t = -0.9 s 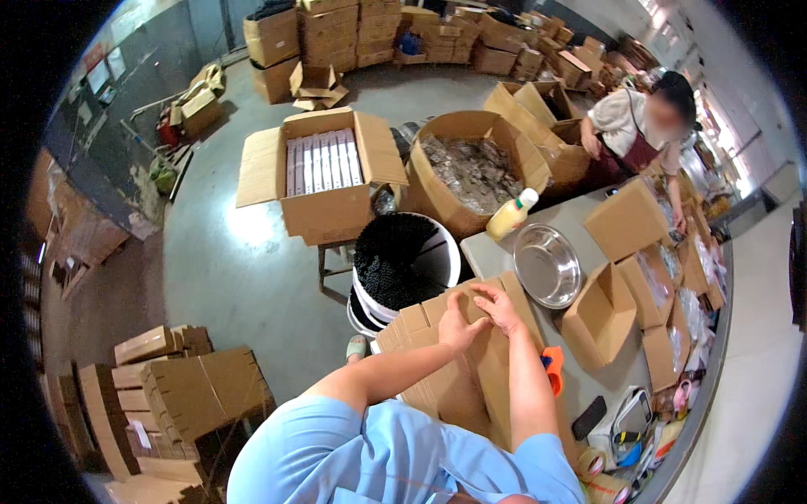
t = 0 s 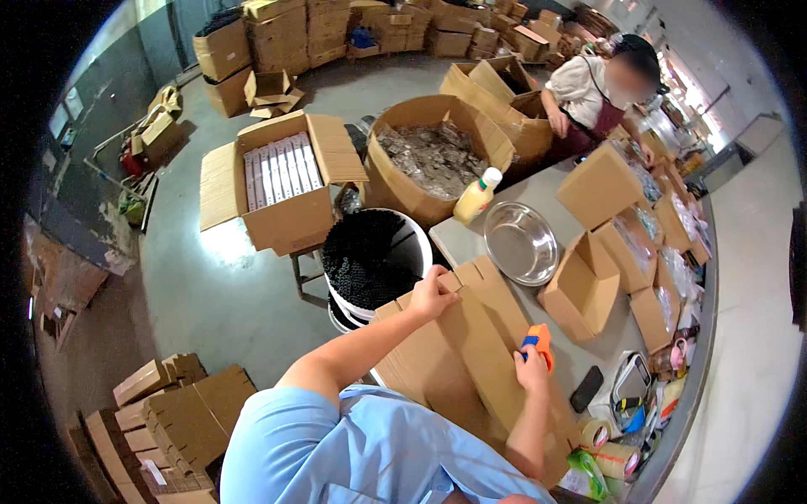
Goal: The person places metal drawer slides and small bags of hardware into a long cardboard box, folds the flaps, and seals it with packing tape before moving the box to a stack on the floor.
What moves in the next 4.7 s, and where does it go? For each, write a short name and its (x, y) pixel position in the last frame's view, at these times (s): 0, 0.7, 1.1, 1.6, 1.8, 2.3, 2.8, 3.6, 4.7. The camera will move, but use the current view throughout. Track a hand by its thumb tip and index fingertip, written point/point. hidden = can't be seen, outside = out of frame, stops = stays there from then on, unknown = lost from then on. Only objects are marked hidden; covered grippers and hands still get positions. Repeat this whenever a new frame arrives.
long narrow cardboard box: (487, 362) (486, 367) (484, 386) (488, 370) (502, 387) (496, 424) (475, 403) (471, 402) (478, 430)
blue and orange tape dispenser: (536, 349) (467, 303) (481, 339) (525, 399) (538, 431) (503, 426) (503, 426) (503, 426) (535, 460)
left hand: (456, 297)/(446, 278) (459, 278)/(465, 287) (442, 298)/(435, 293) (459, 305)/(449, 280) (474, 364)/(495, 334) (441, 370)/(462, 355) (512, 436)/(533, 428) (508, 437)/(509, 429) (488, 460)/(497, 443)
right hand: (517, 353)/(525, 351) (473, 330)/(490, 303) (487, 356)/(489, 331) (524, 418)/(520, 391) (530, 449)/(535, 420) (505, 470)/(527, 477) (500, 431)/(517, 440) (497, 433)/(509, 426) (531, 456)/(534, 462)

